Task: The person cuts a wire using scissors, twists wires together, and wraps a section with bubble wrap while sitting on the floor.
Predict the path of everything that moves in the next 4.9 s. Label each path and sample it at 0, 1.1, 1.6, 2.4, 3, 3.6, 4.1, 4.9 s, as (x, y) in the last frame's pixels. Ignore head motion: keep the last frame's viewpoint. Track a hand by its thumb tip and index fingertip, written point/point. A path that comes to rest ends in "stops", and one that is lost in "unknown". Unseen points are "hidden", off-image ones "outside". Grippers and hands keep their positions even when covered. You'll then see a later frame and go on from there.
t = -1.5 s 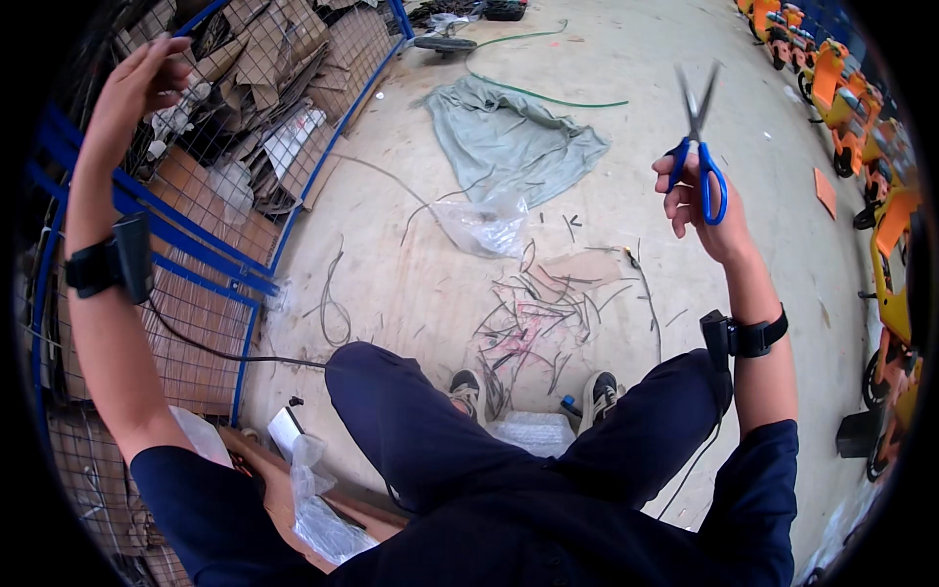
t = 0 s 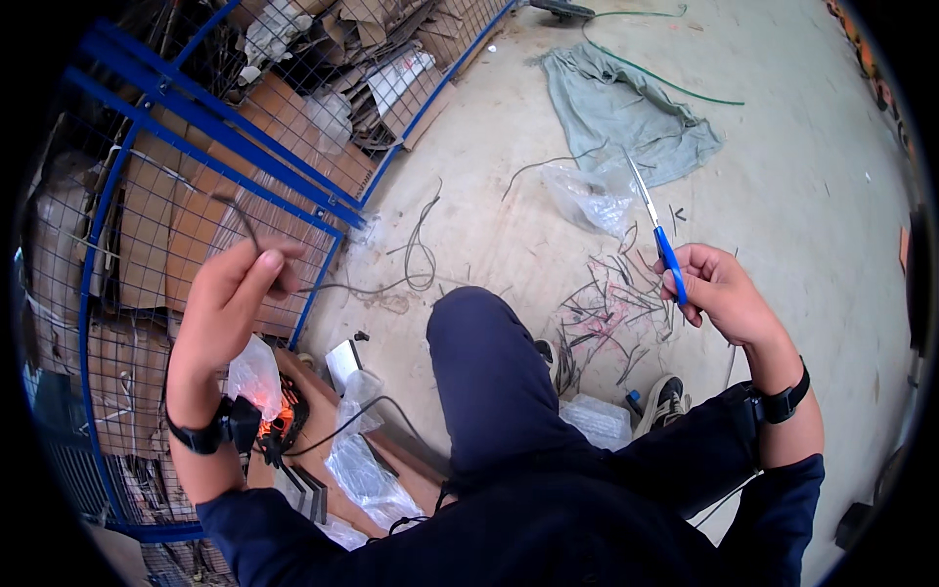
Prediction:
blue-handled scissors: (657, 230) (697, 246) (697, 211) (775, 193) (668, 244) (645, 260) (647, 279) (648, 278)
dark gray wire: (249, 232) (648, 257) (660, 246) (670, 229) (637, 179) (657, 225) (663, 256) (653, 234)
left hand: (271, 254)/(294, 253) (648, 276)/(642, 291) (649, 269)/(631, 286) (641, 242)/(649, 246) (617, 203)/(626, 213) (628, 238)/(625, 253) (634, 264)/(622, 270) (624, 253)/(629, 251)
right hand: (668, 276)/(663, 275) (679, 296)/(690, 281) (670, 252)/(682, 242) (740, 215)/(748, 211) (659, 278)/(664, 281) (635, 297)/(648, 302) (633, 309)/(645, 311) (636, 296)/(647, 328)

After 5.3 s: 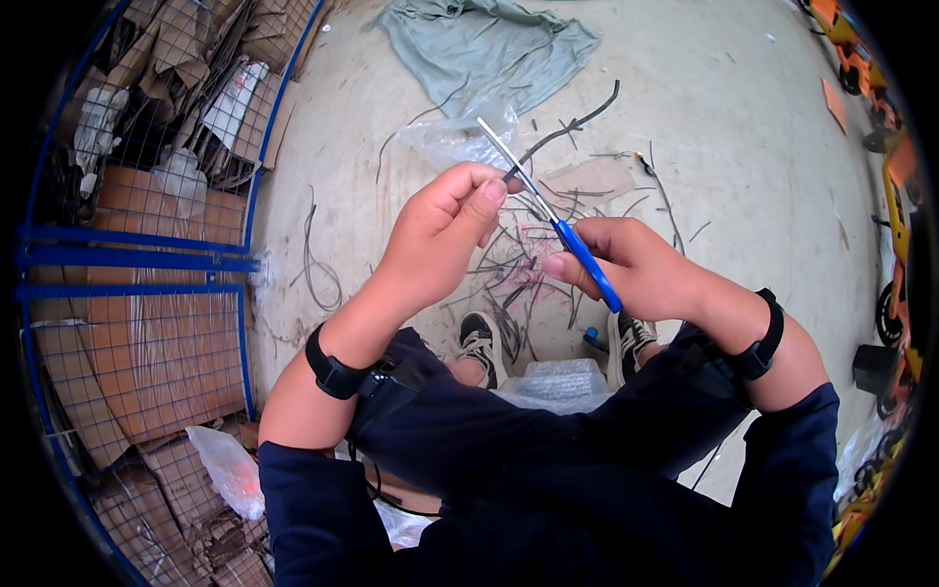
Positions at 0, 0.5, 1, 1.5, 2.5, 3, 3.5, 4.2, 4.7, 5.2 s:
blue-handled scissors: (556, 222) (560, 237) (566, 241) (557, 227) stops
dark gray wire: (536, 148) (558, 186) (542, 177) (514, 179) (541, 170) (550, 179) (551, 177) (553, 175) (552, 179) (544, 176)
left hand: (496, 183)/(518, 197) (519, 219)/(520, 208) (510, 213)/(515, 204) (501, 189)/(504, 195) (506, 201)/(512, 192) (508, 208)/(514, 195) (510, 203)/(520, 190) (517, 205)/(517, 198) (518, 209)/(517, 199) (511, 202)/(511, 194)
right hand: (545, 264)/(580, 287) (553, 273)/(577, 293) (554, 276)/(585, 308) (541, 277)/(576, 296) (550, 273)/(587, 302) (550, 261)/(572, 298) (554, 267)/(584, 304) (554, 267)/(568, 291) (551, 276)/(579, 293) (548, 283)/(581, 293)

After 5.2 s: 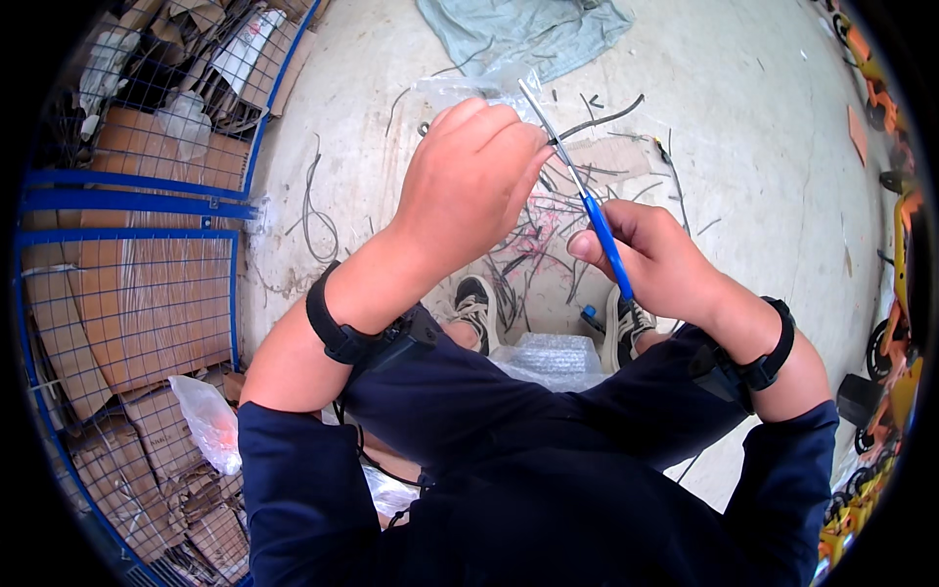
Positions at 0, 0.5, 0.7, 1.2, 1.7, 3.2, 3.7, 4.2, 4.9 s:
blue-handled scissors: (584, 194) (620, 189) (603, 183) (592, 236) (607, 250) stops
dark gray wire: (575, 129) (554, 75) (525, 51) (534, 64) (556, 80) (588, 198) (584, 205) (589, 219) (602, 296)
left hand: (536, 153)/(538, 143) (504, 108)/(503, 107) (470, 90)/(488, 107) (486, 96)/(497, 109) (498, 104)/(501, 105) (557, 199)/(556, 195) (555, 208)/(561, 198) (555, 217)/(570, 208) (577, 296)/(567, 297)
right hand: (567, 243)/(597, 260) (621, 259)/(603, 223) (607, 219)/(627, 226) (606, 245)/(609, 243) (558, 183)/(534, 159) (593, 216)/(597, 209) (597, 210)/(598, 214) (594, 212)/(590, 248) (615, 310)/(627, 299)

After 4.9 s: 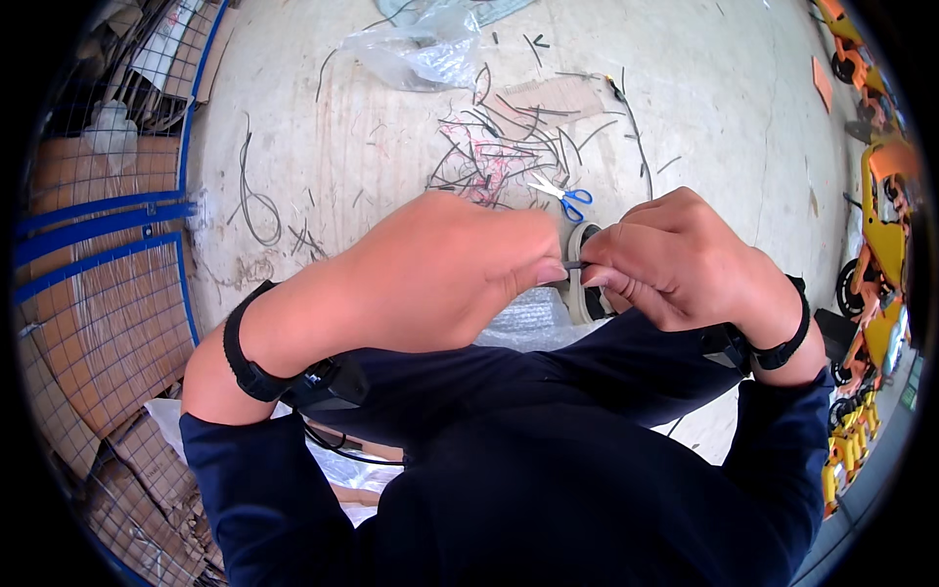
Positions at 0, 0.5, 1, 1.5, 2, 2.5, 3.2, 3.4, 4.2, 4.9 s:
dark gray wire: (574, 266) (551, 231) (565, 344) (575, 273) (580, 262) (562, 245) (557, 285) (558, 294) (434, 153) (439, 154)
left hand: (545, 269)/(532, 271) (511, 233)/(514, 223) (532, 348)/(521, 349) (543, 285)/(542, 285) (525, 263)/(548, 250) (519, 254)/(534, 237) (523, 291)/(533, 283) (527, 303)/(544, 292) (423, 162)/(425, 166) (429, 162)/(428, 162)
right hand: (590, 280)/(604, 265) (563, 247)/(571, 240) (593, 346)/(599, 337) (601, 296)/(609, 282) (614, 242)/(593, 278) (594, 249)/(586, 248) (587, 293)/(589, 291) (596, 296)/(596, 289) (670, 130)/(664, 141) (580, 186)/(587, 184)

